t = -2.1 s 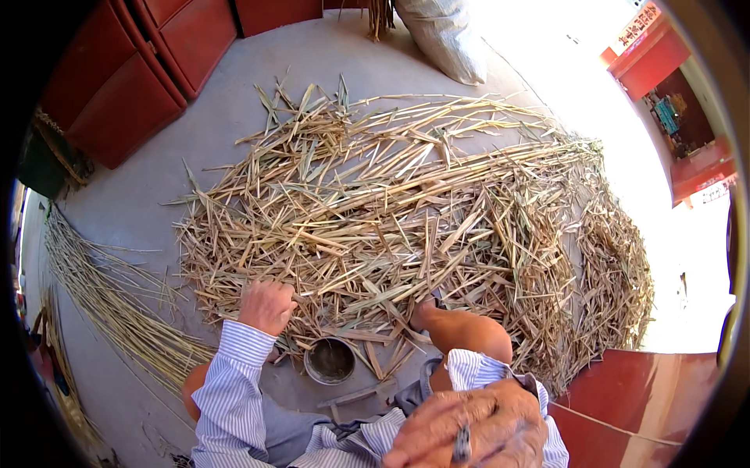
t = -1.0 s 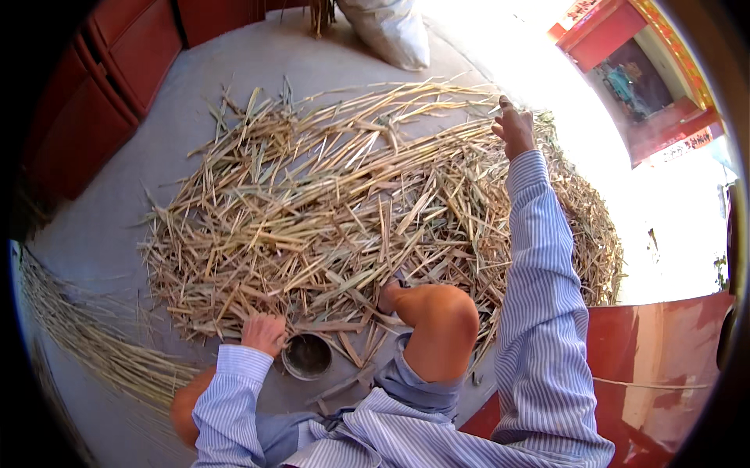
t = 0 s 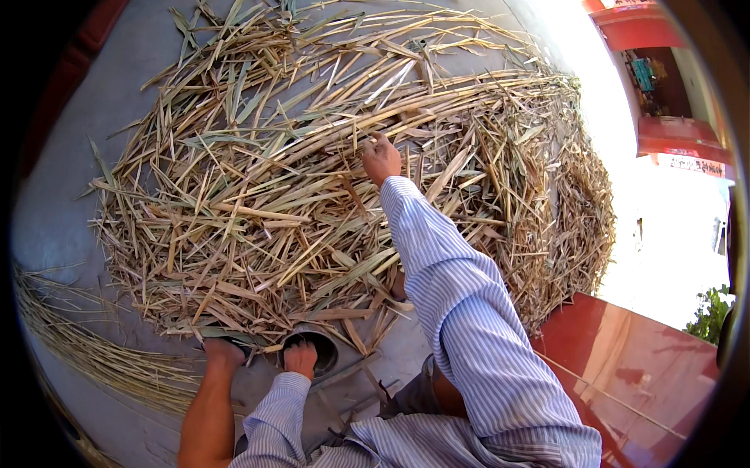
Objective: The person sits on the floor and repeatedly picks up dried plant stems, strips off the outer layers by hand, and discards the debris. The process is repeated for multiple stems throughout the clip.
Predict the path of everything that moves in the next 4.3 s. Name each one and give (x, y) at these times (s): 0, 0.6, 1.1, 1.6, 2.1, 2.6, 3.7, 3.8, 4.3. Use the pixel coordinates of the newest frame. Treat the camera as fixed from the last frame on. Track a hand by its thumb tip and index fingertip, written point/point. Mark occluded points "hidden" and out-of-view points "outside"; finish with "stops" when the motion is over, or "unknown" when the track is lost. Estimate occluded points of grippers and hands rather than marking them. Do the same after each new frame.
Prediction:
long dried reed stalk: (373, 122) (702, 304) hidden outside hidden hidden hidden hidden outside
left hand: (306, 361)/(306, 351) (313, 326)/(314, 316) (334, 411)/(309, 438) (242, 412)/(209, 420) unknown
right hand: (366, 143)/(372, 137) (429, 109)/(426, 111) (478, 198)/(458, 197) (443, 176)/(417, 190) (402, 158)/(383, 176) (477, 122)/(461, 132) (434, 192)/(407, 186) (432, 196)/(400, 188) (393, 224)/(363, 211)

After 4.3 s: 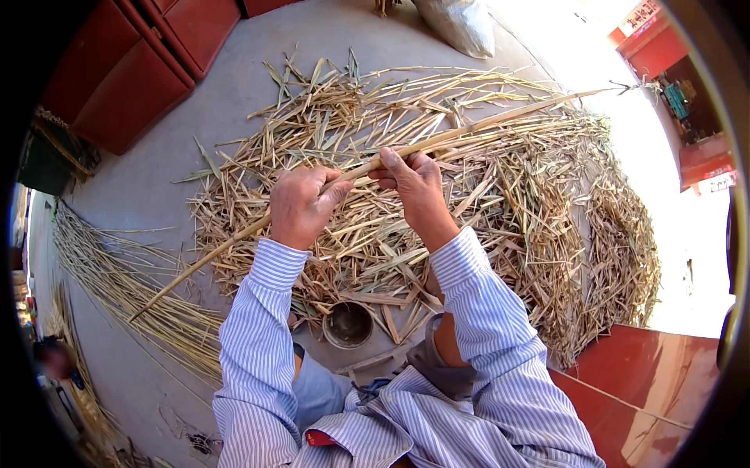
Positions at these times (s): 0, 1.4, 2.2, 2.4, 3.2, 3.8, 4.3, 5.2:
long dried reed stalk: (375, 165) (404, 152) (398, 160) (390, 157) (411, 167) (404, 164) (411, 176) (462, 145)
left hand: (348, 182)/(336, 178) (329, 196)/(321, 188) (258, 144)/(257, 156) (212, 142)/(215, 150) (287, 180)/(280, 182) (327, 186)/(317, 190) (321, 186)/(312, 183) (344, 171)/(322, 151)
right hand: (388, 148)/(382, 155) (438, 130)/(430, 132) (454, 130)/(447, 139) (464, 130)/(455, 134) (447, 152)/(438, 145) (453, 152)/(445, 146) (460, 160)/(452, 153) (414, 148)/(408, 149)

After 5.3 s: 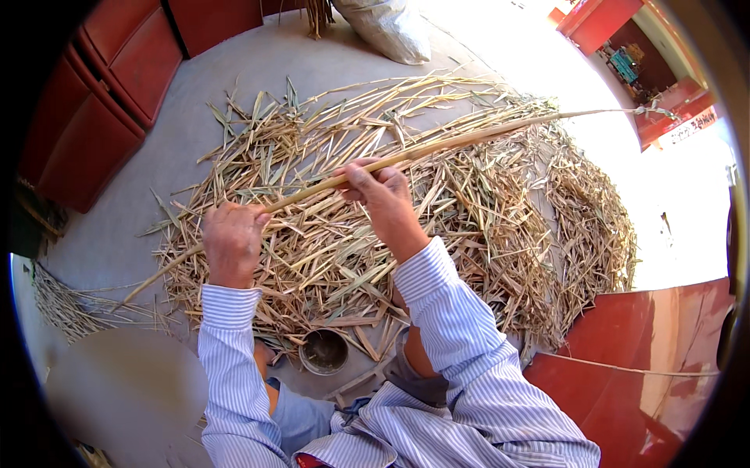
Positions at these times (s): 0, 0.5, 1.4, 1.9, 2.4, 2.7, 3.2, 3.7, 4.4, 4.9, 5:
long dried reed stalk: (387, 161) (318, 191) (311, 188) (328, 188) (321, 182) (312, 184) (316, 190) (330, 184) (314, 197) (325, 181) (314, 182)
left hand: (263, 218)/(254, 209) (272, 219)/(259, 202) (257, 223)/(241, 212) (262, 227)/(252, 224) (142, 224)/(150, 224) (170, 213)/(160, 210) (271, 207)/(256, 193) (263, 226)/(252, 222) (298, 216)/(285, 205) (214, 188)/(218, 194) (155, 204)/(167, 204)
right hand: (357, 163)/(352, 165) (364, 162)/(355, 173) (396, 146)/(386, 158) (385, 148)/(379, 159) (416, 142)/(407, 143) (425, 140)/(420, 145) (388, 145)/(383, 155) (375, 154)/(366, 163) (334, 180)/(326, 177) (372, 152)/(366, 162) (382, 149)/(375, 159)

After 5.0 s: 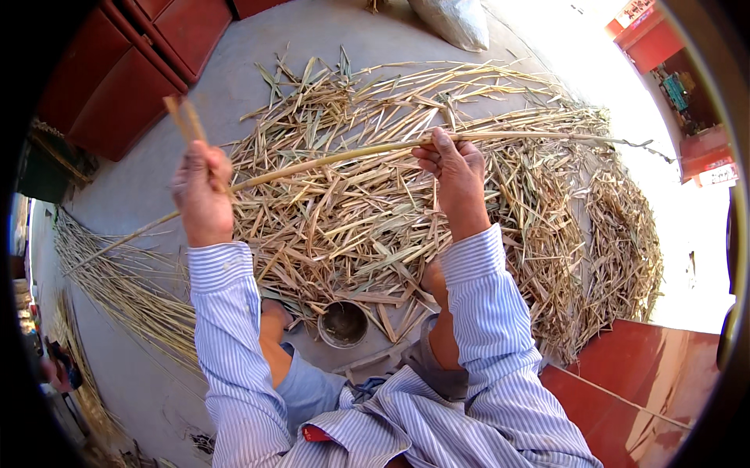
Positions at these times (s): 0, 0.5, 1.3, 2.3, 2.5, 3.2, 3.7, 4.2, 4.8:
long dried reed stalk: (369, 150) (357, 154) (397, 166) (301, 176) (291, 170) (388, 152) (406, 158) (407, 171) (384, 167)
left hand: (197, 150)/(210, 152) (319, 177)/(305, 158) (272, 164)/(271, 166) (329, 164)/(319, 156) (326, 168)/(314, 162) (317, 162)/(307, 155) (372, 168)/(366, 153) (245, 116)/(246, 118) (350, 179)/(343, 165)
right hand: (444, 128)/(434, 137) (455, 129)/(448, 137) (461, 132)/(455, 138) (493, 138)/(487, 128) (487, 134)/(482, 126) (418, 147)/(407, 147) (414, 154)/(406, 144) (431, 164)/(425, 160) (458, 160)/(451, 154)

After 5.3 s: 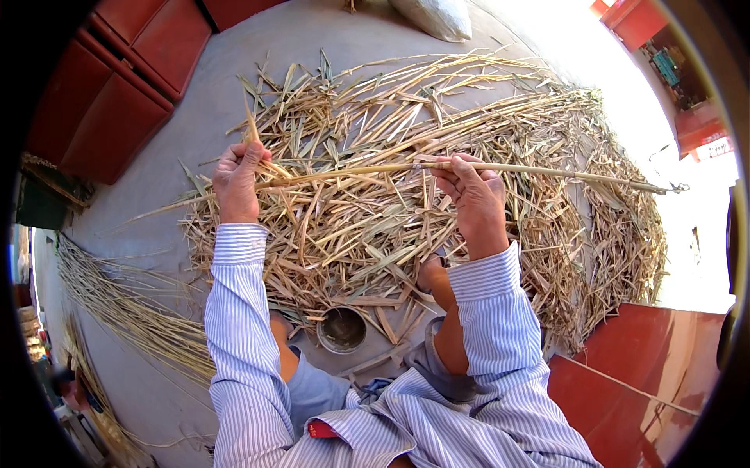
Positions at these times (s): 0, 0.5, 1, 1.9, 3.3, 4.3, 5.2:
long dried reed stalk: (381, 168) (378, 162) (388, 158) (385, 158) (414, 157) (383, 155) (416, 154)
left hand: (253, 143)/(255, 149) (191, 152)/(200, 155) (285, 157)/(266, 143) (282, 161)/(267, 154) (298, 171)/(293, 167) (293, 179)/(285, 168) (333, 166)/(324, 155)
right hand: (460, 156)/(453, 154) (462, 153)/(457, 148) (481, 148)/(477, 146) (496, 148)/(494, 146) (487, 148)/(484, 144) (505, 141)/(501, 140) (408, 157)/(404, 142)

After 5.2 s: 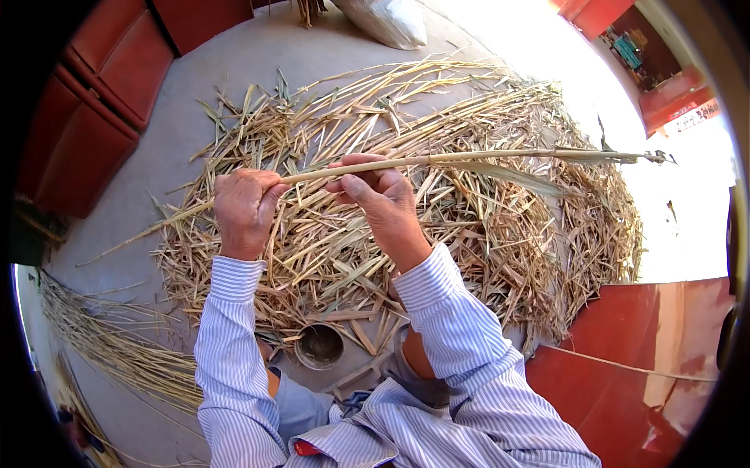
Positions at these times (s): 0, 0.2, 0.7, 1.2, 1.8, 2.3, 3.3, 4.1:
long dried reed stalk: (363, 167) (344, 156) (329, 181) (334, 193) (336, 186) (333, 188) (331, 166) (336, 185)
left hand: (285, 188)/(275, 178) (235, 185)/(228, 181) (297, 177)/(286, 173) (178, 172)/(179, 178) (274, 195)/(269, 195) (242, 188)/(224, 176) (266, 194)/(256, 186) (313, 194)/(307, 190)
right hand: (354, 172)/(351, 158) (395, 155)/(392, 136) (361, 171)/(358, 172) (398, 168)/(397, 168) (415, 163)/(413, 164) (424, 163)/(421, 156) (365, 163)/(358, 156) (371, 171)/(367, 168)

